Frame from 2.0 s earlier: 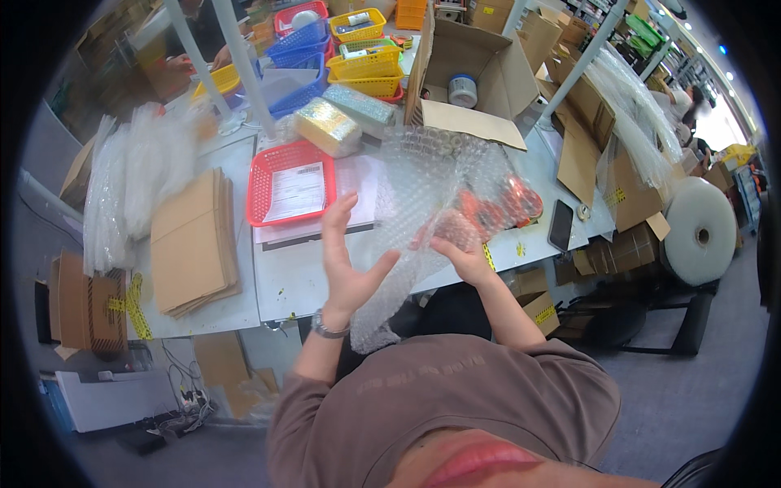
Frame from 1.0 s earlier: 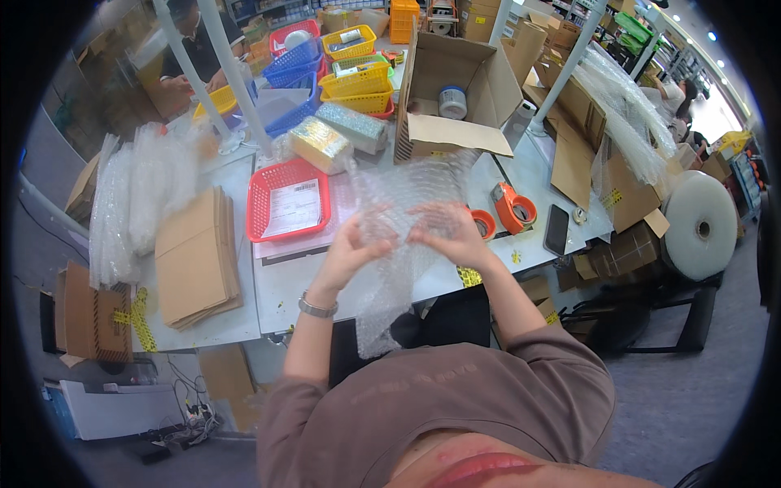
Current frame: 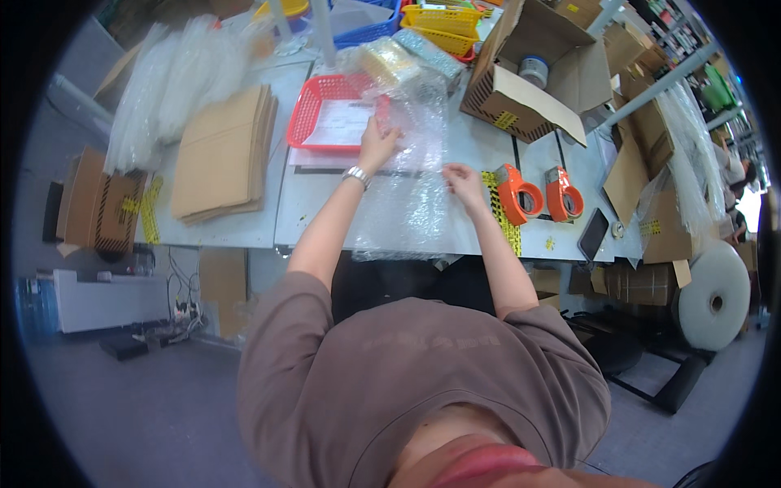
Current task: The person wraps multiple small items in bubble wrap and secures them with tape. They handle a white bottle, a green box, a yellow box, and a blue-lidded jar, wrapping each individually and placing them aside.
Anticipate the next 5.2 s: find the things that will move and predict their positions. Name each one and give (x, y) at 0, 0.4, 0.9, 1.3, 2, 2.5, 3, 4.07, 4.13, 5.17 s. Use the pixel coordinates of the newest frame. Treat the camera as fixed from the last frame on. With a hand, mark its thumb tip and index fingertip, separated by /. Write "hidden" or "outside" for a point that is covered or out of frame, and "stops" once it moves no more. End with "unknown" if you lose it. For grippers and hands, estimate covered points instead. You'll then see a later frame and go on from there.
clear bubble wrap sheet: (405, 165) (417, 162) (417, 152) (414, 150) (407, 153) (412, 159) (416, 145) (424, 157) (422, 157) (436, 165)
white jar with blue lid: hidden hidden hidden (506, 79) (496, 84) (581, 36) (455, 155) (434, 203) (433, 205) (440, 211)
left hand: (402, 133)/(389, 124) (422, 233)/(418, 187) (411, 229)/(416, 181) (410, 235)/(412, 189) (407, 238)/(408, 195) (408, 236)/(409, 193) (413, 227)/(401, 166) (416, 231)/(410, 178) (420, 233)/(415, 176) (417, 190)/(421, 168)
right hand: (440, 170)/(442, 167) (440, 183)/(445, 164) (443, 205)/(443, 177) (558, 50)/(559, 43) (476, 109)/(493, 89) (580, 65)/(608, 35) (445, 196)/(438, 139) (441, 249)/(451, 221) (438, 261)/(446, 232) (449, 201)/(449, 198)

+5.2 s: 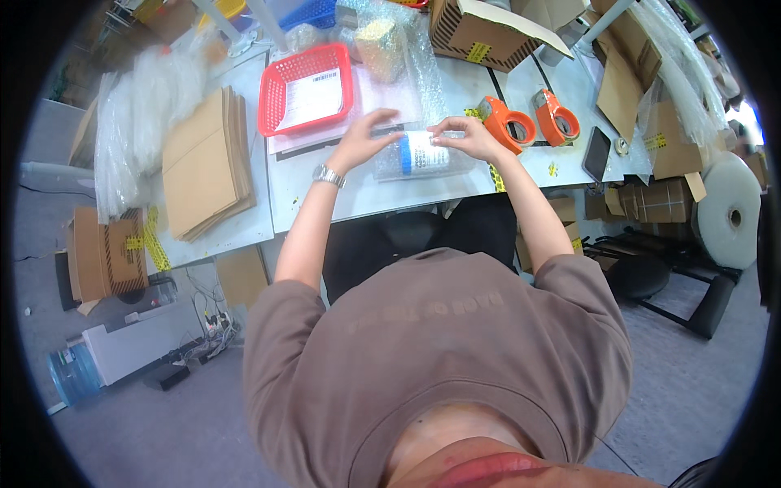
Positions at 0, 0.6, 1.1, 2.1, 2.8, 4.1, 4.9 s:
clear bubble wrap sheet: (412, 110) (413, 111) (414, 128) (422, 166) (410, 163) (401, 144) (414, 132)
white jar with blue lid: (423, 154) (426, 154) (422, 158) (420, 173) (422, 161) (403, 142) (411, 134)
left hand: (399, 139)/(397, 117) (411, 175)/(417, 132) (412, 182)/(404, 139) (416, 193)/(413, 142) (379, 106)/(385, 126) (401, 166)/(394, 109) (415, 166)/(405, 122)
right hand: (435, 142)/(435, 139) (434, 176)/(432, 131) (438, 184)/(429, 134) (435, 196)/(420, 136) (437, 188)/(427, 130) (405, 161)/(397, 116) (501, 137)/(518, 112)

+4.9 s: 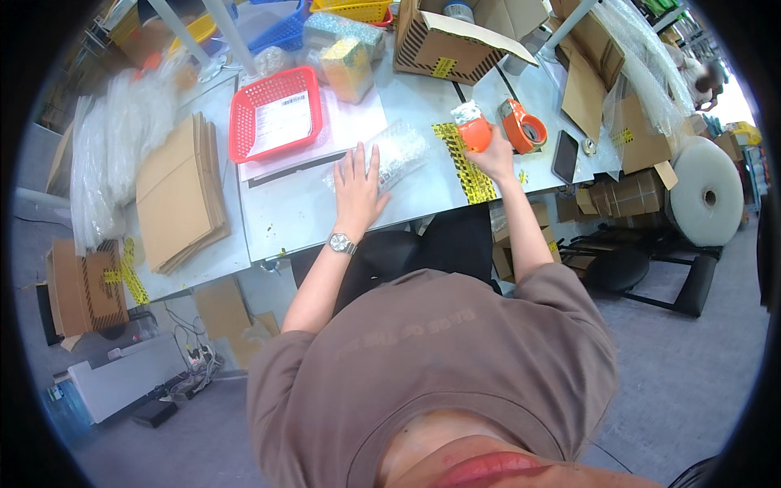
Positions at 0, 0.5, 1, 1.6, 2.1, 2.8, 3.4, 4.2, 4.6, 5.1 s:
clear bubble wrap sheet: (384, 156) (393, 162) (389, 154) (388, 156) (380, 140) (389, 179) (379, 166) (388, 170) (385, 171) (397, 180)
white jar with blue lid: (382, 159) (391, 164) (387, 156) (384, 158) (377, 144) (389, 177) (379, 168) (388, 167) (384, 168) (397, 181)
orange tape dispenser: (476, 131) (505, 161) (406, 175) (421, 197) (473, 179) (482, 148) stops
left hand: (387, 190)/(375, 147) (391, 182)/(379, 141) (393, 191)/(372, 132) (385, 182)/(381, 128) (375, 171)/(395, 148) (366, 164)/(358, 157) (360, 180)/(338, 156) (382, 167)/(374, 161) (382, 165)/(377, 140) (400, 178)/(395, 163)
right hand: (470, 154)/(485, 127) (514, 188)/(500, 138) (419, 193)/(409, 161) (427, 205)/(419, 180) (459, 174)/(464, 161) (420, 172)/(414, 151) (392, 171)/(407, 146) (395, 172)/(404, 155) (396, 170)/(390, 157) (411, 168)/(406, 156)

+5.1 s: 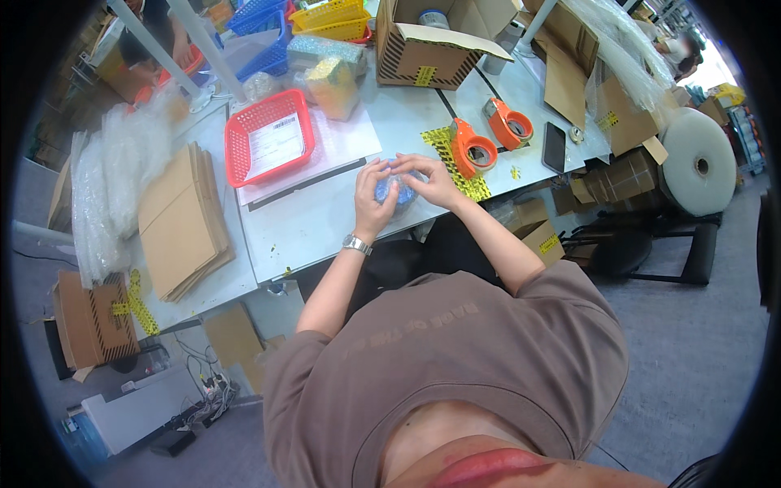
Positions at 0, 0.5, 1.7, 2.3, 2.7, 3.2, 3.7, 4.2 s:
clear bubble wrap sheet: (393, 189) (410, 190) (409, 198) (381, 180) (417, 184) (413, 193) (406, 194) (418, 178)
white jar with blue lid: (393, 190) (416, 190) (416, 200) (380, 177) (418, 184) (418, 194) (414, 195) (420, 178)
orange tape dispenser: (471, 149) (468, 142) (470, 196) (513, 241) (479, 166) (462, 186) (465, 202) (491, 217)
left hand: (396, 187)/(389, 172) (438, 200)/(432, 188) (446, 208)/(428, 178) (379, 168)/(367, 156) (429, 192)/(409, 171) (444, 205)/(428, 188) (440, 197)/(431, 174) (429, 180)/(420, 155)
right hand: (406, 176)/(399, 165) (467, 170)/(484, 130) (481, 195)/(474, 171) (531, 241)/(514, 200) (504, 170)/(487, 136) (479, 191)/(468, 158) (482, 208)/(469, 175) (507, 229)/(496, 190)

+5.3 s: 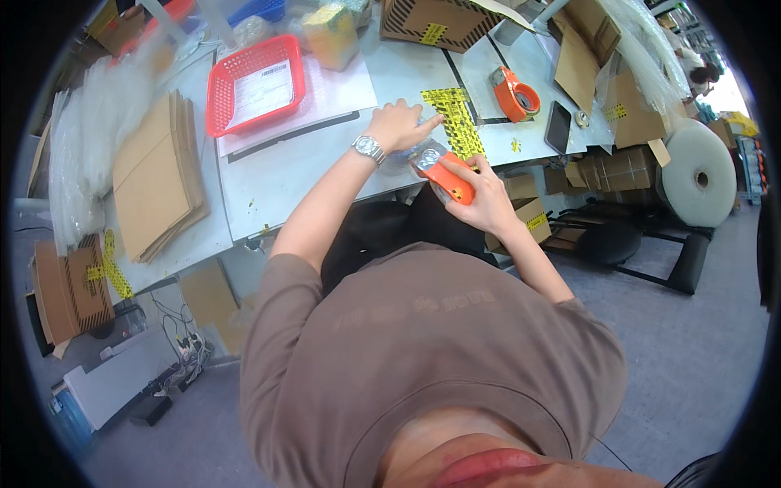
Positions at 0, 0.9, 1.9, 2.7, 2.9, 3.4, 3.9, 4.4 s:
clear bubble wrap sheet: (403, 143) (390, 129) (376, 146) (387, 143) (385, 142) (380, 142) (376, 136) (386, 136)
white jar with blue lid: (400, 143) (389, 129) (376, 146) (387, 145) (385, 145) (380, 143) (377, 139) (386, 138)
orange tape dispenser: (447, 176) (478, 98) (472, 115) stops
left hand: (438, 121)/(417, 108) (423, 131)/(423, 105) (386, 170)/(341, 135) (373, 139)/(356, 124) (374, 139)/(360, 126) (361, 130)/(350, 132) (368, 155)/(355, 127) (379, 162)/(377, 146)
right hand: (453, 205)/(446, 162) (462, 120)/(466, 91) (396, 158)/(399, 124) (398, 142)/(410, 121) (391, 141)/(412, 120) (411, 144)/(408, 134) (381, 133)/(405, 128) (390, 132)/(398, 112)

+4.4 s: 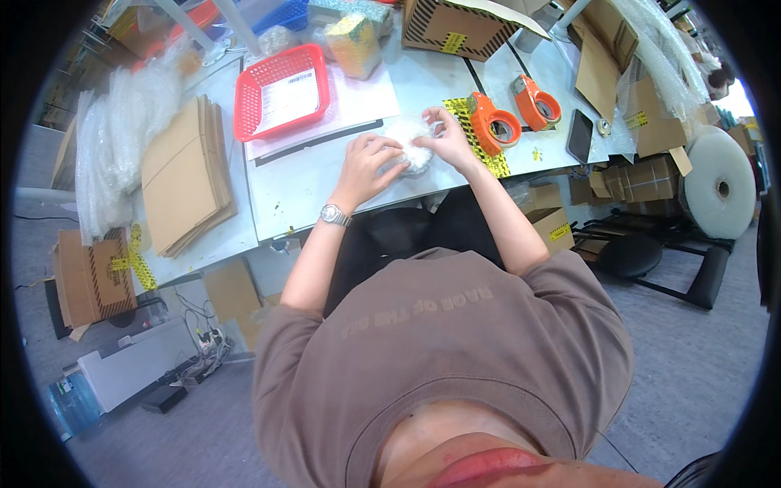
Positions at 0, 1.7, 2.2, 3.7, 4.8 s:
clear bubble wrap sheet: (410, 144) (420, 149) (412, 150) (420, 142) (387, 145)
white jar with blue lid: (410, 146) (419, 150) (412, 151) (419, 144) (387, 145)
orange tape dispenser: (493, 124) (518, 120) (444, 129) (477, 188) (486, 195)
left hand: (402, 170)/(400, 153) (429, 157)/(414, 145) (427, 156)/(414, 142) (416, 150)/(428, 137) (413, 144)/(392, 108)
right hand: (414, 141)/(422, 121) (535, 132)/(516, 108) (451, 130)/(440, 104) (488, 200)/(476, 166) (483, 197)/(482, 181)

